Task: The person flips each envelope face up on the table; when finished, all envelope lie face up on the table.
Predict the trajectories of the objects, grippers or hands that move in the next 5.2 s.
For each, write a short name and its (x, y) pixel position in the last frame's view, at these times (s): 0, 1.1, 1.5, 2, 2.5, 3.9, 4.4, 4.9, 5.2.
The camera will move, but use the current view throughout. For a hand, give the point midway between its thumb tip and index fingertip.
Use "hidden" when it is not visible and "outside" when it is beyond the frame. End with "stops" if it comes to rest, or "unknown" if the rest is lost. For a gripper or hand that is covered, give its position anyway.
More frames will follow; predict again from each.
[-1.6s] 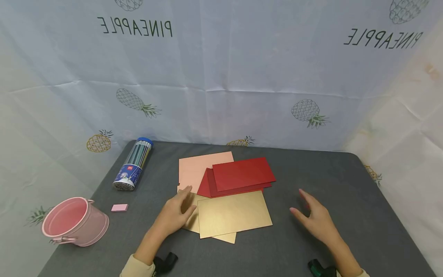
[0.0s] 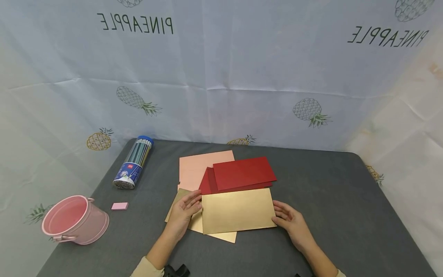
gold envelope: (238, 210) (239, 207) (247, 175) (236, 164) (253, 164) (271, 185) (310, 176) (321, 172) (318, 171)
left hand: (199, 200) (202, 198) (210, 176) (243, 175) (232, 172) (239, 178) (282, 168) (294, 165) (293, 166)
right hand: (273, 211) (275, 208) (282, 183) (250, 180) (242, 185) (304, 177) (341, 172) (347, 168) (345, 168)

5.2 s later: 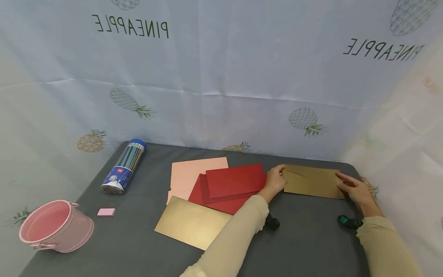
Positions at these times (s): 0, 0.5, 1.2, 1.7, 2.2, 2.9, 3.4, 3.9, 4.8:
bright red envelope: (236, 181) (236, 181) (236, 181) (236, 181) (236, 181) (236, 181) (236, 178) (236, 178) (237, 167)
left hand: (288, 174) (287, 177) (268, 177) (215, 170) (203, 171) (206, 173) (206, 170) (206, 170) (206, 163)
right hand: (340, 179) (340, 180) (340, 180) (295, 183) (273, 186) (270, 186) (271, 184) (270, 185) (274, 175)

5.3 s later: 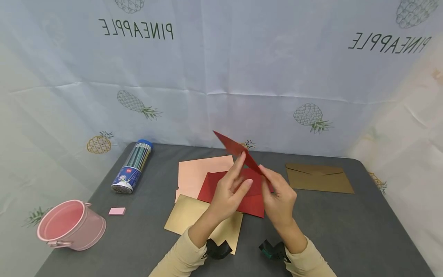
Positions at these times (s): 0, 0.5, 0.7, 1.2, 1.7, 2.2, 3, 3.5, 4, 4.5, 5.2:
bright red envelope: (239, 151) (254, 150) (258, 154) (258, 167) (258, 174) (297, 192) (326, 190) stops
left hand: (248, 169) (237, 165) (231, 161) (226, 164) (227, 167) (268, 187) (296, 183) (293, 183) (294, 186) (293, 183) (255, 182)
right hand: (263, 172) (243, 185) (258, 174) (292, 162) (293, 170) (328, 188) (353, 186) (350, 186) (353, 187) (358, 183) (314, 186)

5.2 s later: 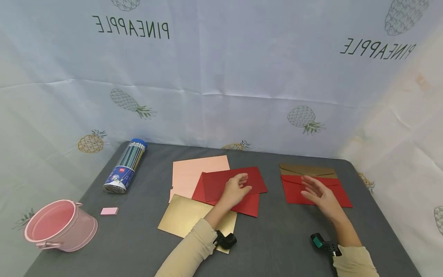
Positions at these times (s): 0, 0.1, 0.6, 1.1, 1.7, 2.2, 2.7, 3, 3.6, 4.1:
dark red envelope: (225, 182) (225, 182) (225, 182) (233, 183) (233, 181) (234, 181) (237, 170) (240, 159) (254, 156) (254, 166)
left hand: (249, 181) (239, 181) (204, 180) (203, 182) (202, 181) (204, 180) (205, 176) (230, 172) (241, 168) (225, 164)
right hand: (307, 186) (299, 187) (270, 184) (264, 185) (264, 185) (264, 184) (269, 172) (269, 168) (240, 183) (279, 167)

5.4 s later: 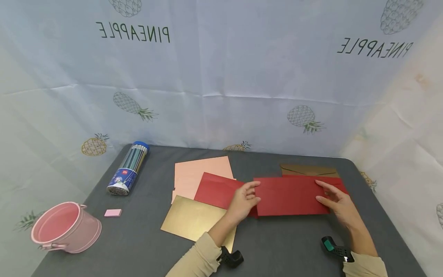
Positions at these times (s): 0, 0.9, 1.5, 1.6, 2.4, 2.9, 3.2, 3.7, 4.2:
dark red envelope: (292, 195) (326, 204) (324, 201) stops
left hand: (261, 192) (295, 200) (294, 199) (294, 200) (287, 195) (242, 179) (218, 172) (202, 176) (200, 175)
right hand: (319, 191) (352, 199) (350, 199) (351, 200) (360, 196) (332, 196) (292, 203) (265, 205) (261, 197)

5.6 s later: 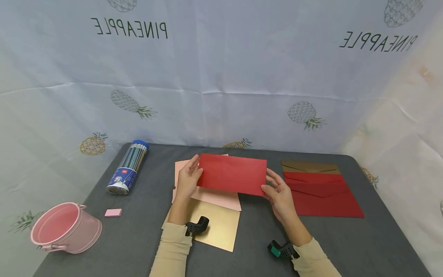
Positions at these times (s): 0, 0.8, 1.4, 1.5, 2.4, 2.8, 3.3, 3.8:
light red envelope: (233, 175) (257, 151) (262, 163) (261, 164) (265, 176) (299, 198) (327, 213) (330, 215)
left hand: (199, 162) (244, 167) (230, 163) (228, 163) (233, 171) (268, 195) (294, 208) (298, 210)
right hand: (265, 179) (244, 178) (286, 164) (295, 163) (298, 170) (328, 192) (356, 209) (358, 211)

